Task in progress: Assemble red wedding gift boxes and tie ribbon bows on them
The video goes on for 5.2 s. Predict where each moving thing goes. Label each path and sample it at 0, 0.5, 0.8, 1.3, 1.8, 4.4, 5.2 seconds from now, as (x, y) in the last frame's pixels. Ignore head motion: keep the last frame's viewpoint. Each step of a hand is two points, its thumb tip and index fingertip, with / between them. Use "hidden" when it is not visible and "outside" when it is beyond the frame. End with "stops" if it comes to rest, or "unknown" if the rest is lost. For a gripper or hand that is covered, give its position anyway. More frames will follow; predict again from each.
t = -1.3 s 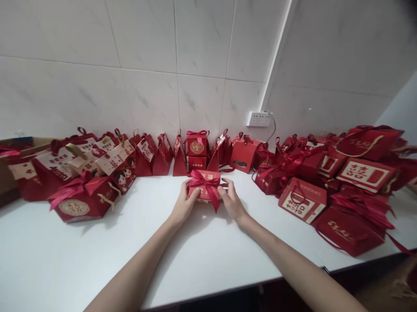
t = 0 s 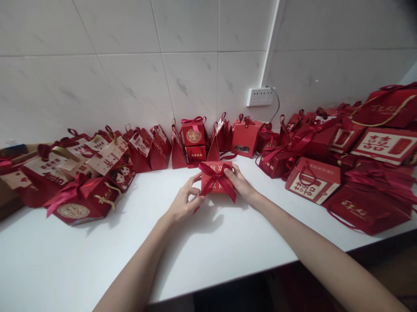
red gift box with ribbon bow and cream double-happiness panel: (216, 179) (212, 183) (213, 182) (213, 182) (238, 170) hidden hidden
left hand: (204, 192)/(197, 205) (201, 183)/(200, 183) (218, 200)/(219, 200) (196, 181)/(196, 184) (194, 180)/(194, 184) unknown
right hand: (224, 168)/(225, 164) (219, 178)/(221, 165) (220, 177)/(221, 164) (222, 171)/(220, 165) (236, 163)/(214, 178) unknown

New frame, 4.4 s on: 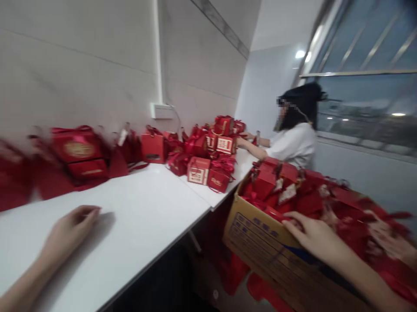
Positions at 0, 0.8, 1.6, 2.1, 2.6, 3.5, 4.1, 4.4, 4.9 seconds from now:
red gift box with gold rope handles, round emblem and ribbon: hidden hidden outside (34, 245) (95, 213) (86, 206) (78, 206) (79, 206) (85, 205)
right hand: (286, 223)/(284, 223) (88, 208)/(92, 214) (85, 216)/(89, 223) unknown

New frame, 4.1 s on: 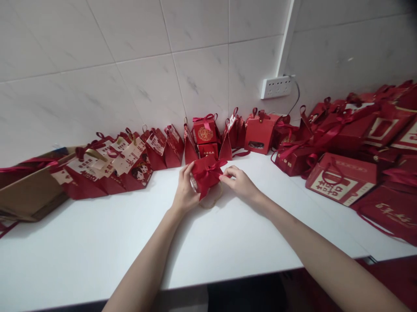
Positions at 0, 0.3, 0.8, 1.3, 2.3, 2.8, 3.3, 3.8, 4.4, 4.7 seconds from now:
red gift box with gold rope handles, round emblem and ribbon: (207, 177) (207, 177) (211, 178) (208, 182) (231, 238) (232, 251) (222, 243) (227, 294) (217, 283) outside
left hand: (207, 188)/(194, 162) (208, 187)/(193, 163) (206, 192)/(200, 164) (204, 178)/(198, 164) (223, 218)/(231, 204) (217, 176)/(222, 185) (188, 160)/(188, 144) (219, 251)/(231, 246) (168, 150)/(180, 164) (196, 171)/(193, 145)
right hand: (220, 176)/(225, 181) (220, 177)/(226, 184) (200, 192)/(210, 204) (203, 192)/(214, 203) (228, 167)/(240, 177) (243, 220)/(245, 200) (247, 256)/(247, 247) (239, 230)/(251, 266) (210, 195)/(211, 198) (232, 169)/(224, 170)

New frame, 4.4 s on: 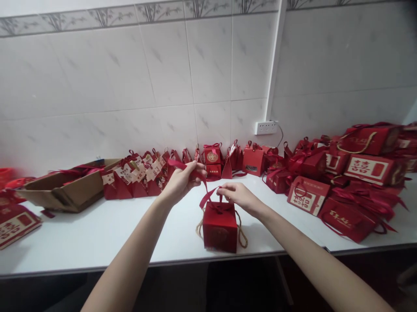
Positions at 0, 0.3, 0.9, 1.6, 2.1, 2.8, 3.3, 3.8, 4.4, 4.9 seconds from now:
red gift box with gold rope handles, round emblem and ribbon: (220, 227) (220, 228) (220, 228) (220, 230) (218, 207) (220, 197) (215, 195) stops
left hand: (200, 160)/(204, 168) (215, 168)/(213, 158) (194, 153)/(191, 150) (222, 219)/(218, 216) (214, 192)/(217, 195) (217, 187)/(216, 188) (200, 174)/(198, 177) (189, 173)/(188, 172) (187, 174)/(191, 186) (183, 176)/(188, 179)
right hand: (217, 191)/(217, 195) (229, 167)/(226, 171) (238, 162)/(226, 181) (222, 213)/(223, 216) (220, 191)/(220, 193) (226, 190)/(227, 190) (233, 174)/(233, 180) (243, 168)/(244, 170) (244, 167)/(245, 170) (250, 163)/(249, 167)

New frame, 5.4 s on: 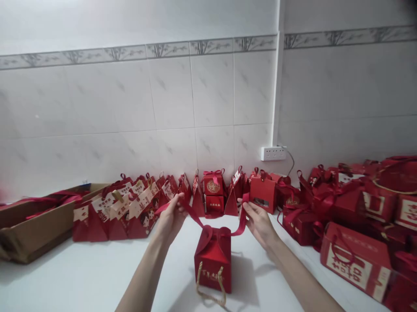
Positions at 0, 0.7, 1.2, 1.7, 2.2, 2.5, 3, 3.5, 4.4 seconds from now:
red gift box with gold rope handles, round emblem and ribbon: (214, 257) (214, 257) (225, 306) (225, 297) stops
left hand: (181, 193)/(183, 195) (208, 181)/(208, 191) (216, 209)/(215, 220) (223, 217)/(222, 226) (232, 226)/(227, 233) (225, 219)/(223, 237) (218, 213)/(218, 219) (225, 219)/(228, 219) (220, 216)/(223, 216)
right hand: (244, 204)/(241, 201) (220, 191)/(217, 190) (235, 211)/(234, 211) (223, 214)/(223, 213) (220, 218)/(224, 209) (223, 216)/(226, 216) (218, 224)/(218, 220) (221, 220)/(226, 220) (223, 218)/(223, 214)

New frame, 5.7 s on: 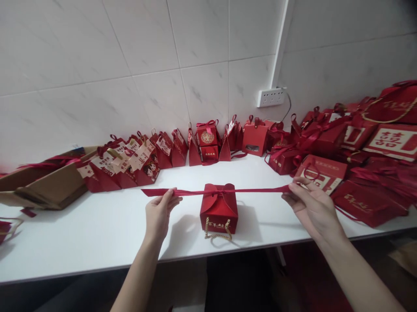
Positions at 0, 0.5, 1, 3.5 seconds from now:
red gift box with gold rope handles, round emblem and ribbon: (219, 208) (217, 209) (222, 210) (223, 218)
left hand: (174, 189)/(175, 191) (172, 200)/(174, 205) (204, 195)/(203, 205) (207, 204)/(197, 216)
right hand: (290, 185)/(295, 179) (294, 203)/(299, 193) (249, 195)/(247, 205) (235, 199)/(247, 211)

